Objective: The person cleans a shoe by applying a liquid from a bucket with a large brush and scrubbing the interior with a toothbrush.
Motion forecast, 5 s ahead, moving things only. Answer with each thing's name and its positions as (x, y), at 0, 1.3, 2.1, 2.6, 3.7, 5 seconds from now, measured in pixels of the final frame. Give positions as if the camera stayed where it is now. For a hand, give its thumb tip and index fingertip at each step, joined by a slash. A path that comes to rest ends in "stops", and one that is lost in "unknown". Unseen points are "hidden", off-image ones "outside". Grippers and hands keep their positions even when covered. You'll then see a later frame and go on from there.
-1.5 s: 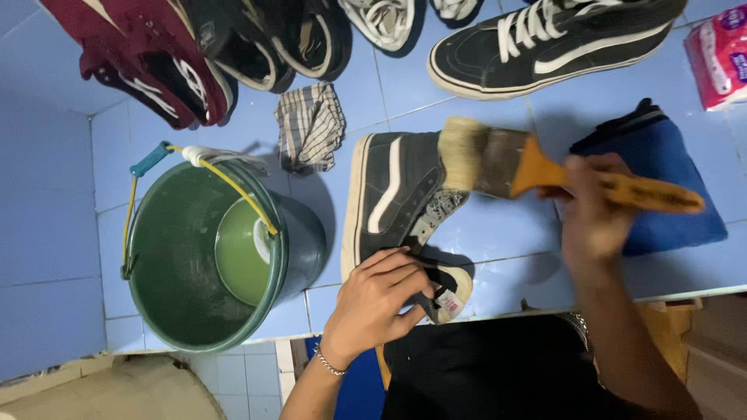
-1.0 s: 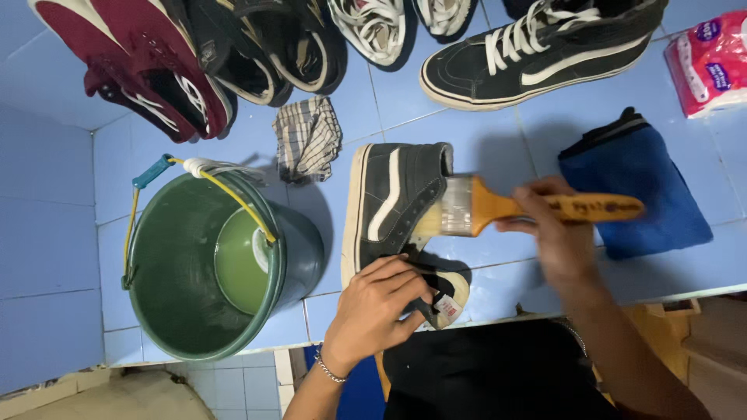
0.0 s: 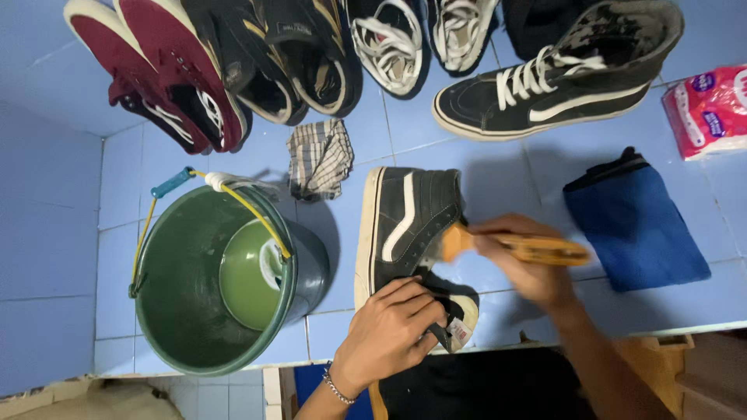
large brush with orange handle: (496, 245) (512, 253) (530, 248) (532, 238) (481, 223) (470, 125)
right hand: (481, 242)/(479, 238) (510, 251)/(511, 250) (534, 243)/(534, 244) (530, 235)/(539, 238) (464, 221)/(462, 219) (456, 129)/(463, 142)

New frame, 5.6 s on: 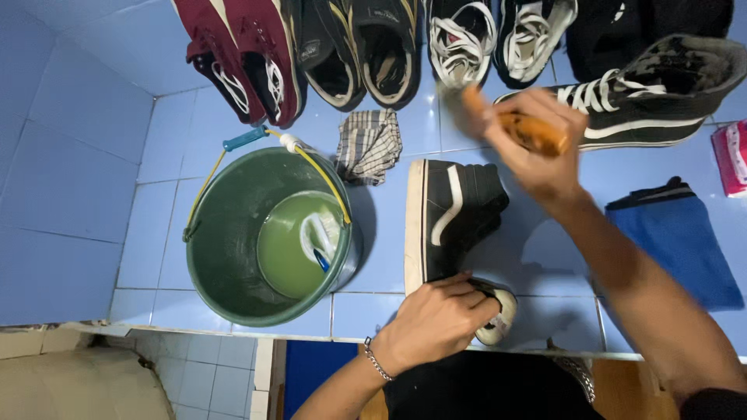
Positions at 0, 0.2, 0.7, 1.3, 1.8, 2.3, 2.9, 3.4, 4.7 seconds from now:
black high-top sneaker without laces: (449, 239) (447, 242) (448, 248) (434, 235) (444, 238) (448, 240) (443, 237) stops
large brush with orange handle: (502, 120) (512, 146) (495, 184) (541, 241) (546, 229) (566, 198) (579, 234) (581, 224) (611, 184)
left hand: (475, 324)/(478, 321) (473, 320)/(476, 319) (479, 321)/(480, 321) (432, 312)/(452, 318) (448, 315)/(459, 321) (450, 316)/(462, 319) (446, 314)/(458, 320) (453, 315)/(463, 320) (446, 316)/(457, 321)
right hand: (487, 126)/(493, 135) (494, 138)/(506, 146) (481, 173)/(490, 188) (546, 234)/(558, 238) (554, 219)/(559, 224) (564, 196)/(568, 199) (584, 224)/(582, 230) (582, 215)/(590, 225) (620, 176)/(626, 193)

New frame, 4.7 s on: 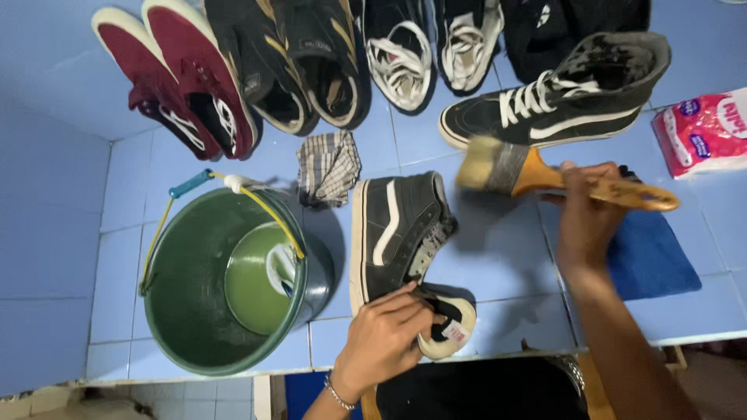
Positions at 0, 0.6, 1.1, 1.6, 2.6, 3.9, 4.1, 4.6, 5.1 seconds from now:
large brush with orange handle: (558, 178) (552, 194) (533, 187) (544, 181) (477, 229) (454, 242) (474, 213) (479, 210) (489, 213)
left hand: (415, 333)/(424, 339) (412, 331)/(422, 337) (409, 328)/(417, 338) (408, 326)/(417, 338) (419, 326)/(427, 333) (431, 357)/(413, 368) (434, 354)/(415, 368) (440, 353)/(422, 363) (439, 364)/(428, 355)
right hand: (566, 170)/(574, 186) (552, 182)/(563, 195) (548, 185)/(558, 194) (548, 181)/(561, 190) (466, 227)/(475, 231) (445, 255)/(447, 241) (460, 231)/(465, 218) (462, 223)/(467, 212) (469, 207)/(479, 206)

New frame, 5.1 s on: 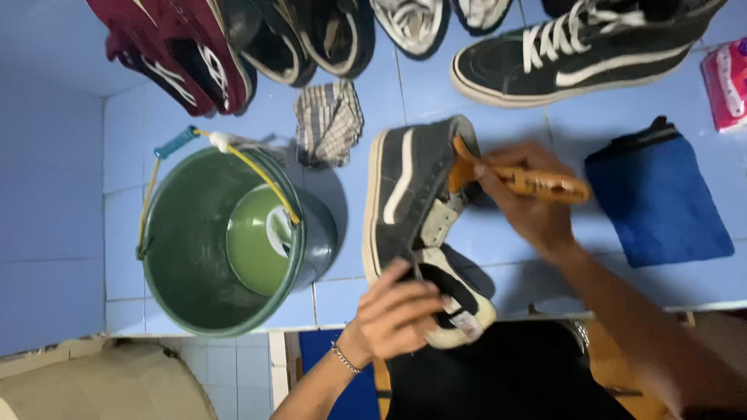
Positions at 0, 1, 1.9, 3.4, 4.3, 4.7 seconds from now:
black high-top sneaker without laces: (413, 226) (418, 235) (419, 214) (437, 228) (442, 195) (435, 202)
large brush with orange handle: (502, 177) (558, 192) (571, 230) (540, 147) (549, 208) (509, 225)
left hand: (440, 336)/(430, 327) (395, 304)/(320, 215) (427, 196)/(373, 132) (496, 254)/(403, 148) (431, 205)/(408, 146) (423, 204)/(394, 146)
right hand: (480, 172)/(491, 170) (535, 202)/(525, 199) (555, 226)/(549, 219) (447, 185)/(486, 167) (538, 203)/(527, 203) (490, 221)/(488, 222)

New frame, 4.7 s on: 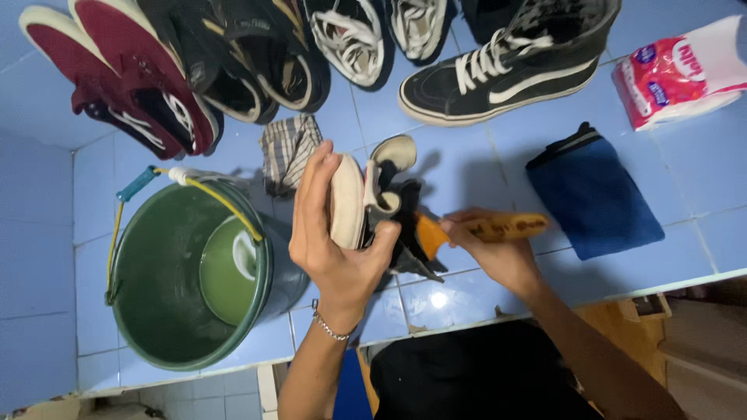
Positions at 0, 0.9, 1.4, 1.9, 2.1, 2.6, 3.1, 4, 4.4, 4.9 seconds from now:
black high-top sneaker without laces: (379, 210) (373, 219) (368, 229) (355, 246) (346, 252) (337, 266) (339, 252) (360, 259) (370, 252) (357, 253)
large brush with orange handle: (467, 230) (453, 258) (466, 272) (463, 278) (475, 265) (534, 268) (441, 271) (432, 277) (498, 260) (436, 270)
left hand: (372, 214)/(334, 163) (372, 227)/(324, 188) (370, 243)/(316, 210) (354, 286)/(292, 254) (350, 308)/(280, 268) (336, 328)/(260, 291) (348, 313)/(275, 276) (382, 322)/(314, 287) (379, 315)/(306, 281) (375, 311)/(298, 278)
right hand: (450, 228)/(448, 229) (445, 274)/(439, 253) (466, 277)/(461, 268) (449, 280)/(449, 270) (463, 268)/(476, 267) (527, 275)/(533, 275) (416, 262)/(419, 265) (404, 270)/(410, 271) (484, 251)/(489, 272) (405, 259)/(416, 264)

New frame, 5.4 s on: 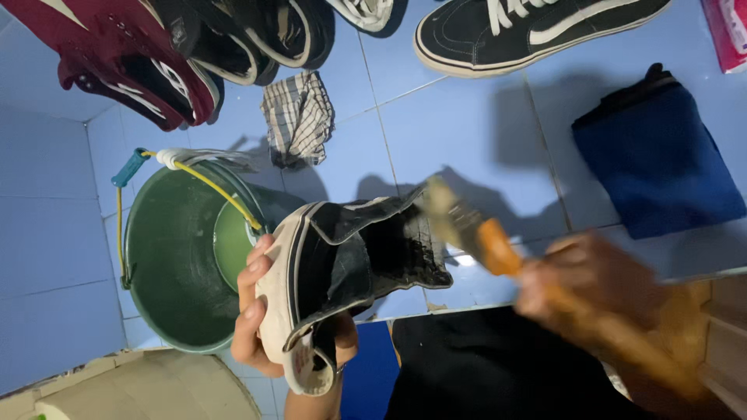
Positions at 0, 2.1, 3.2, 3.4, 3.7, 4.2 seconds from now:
black high-top sneaker without laces: (338, 266) (377, 197) (311, 212) (311, 227) (323, 249) (315, 262)
large brush with orange handle: (537, 280) (555, 240) (499, 222) (479, 255) (507, 241) (463, 245)
left hand: (343, 338)/(264, 309) (373, 199)/(310, 151) (292, 225)/(216, 183) (303, 243)/(224, 202) (337, 256)/(261, 226) (332, 277)/(250, 255)
right hand: (516, 302)/(533, 302) (539, 246)/(536, 251) (493, 226)/(496, 237) (462, 243)/(470, 255) (477, 224)/(500, 246) (475, 244)/(465, 238)

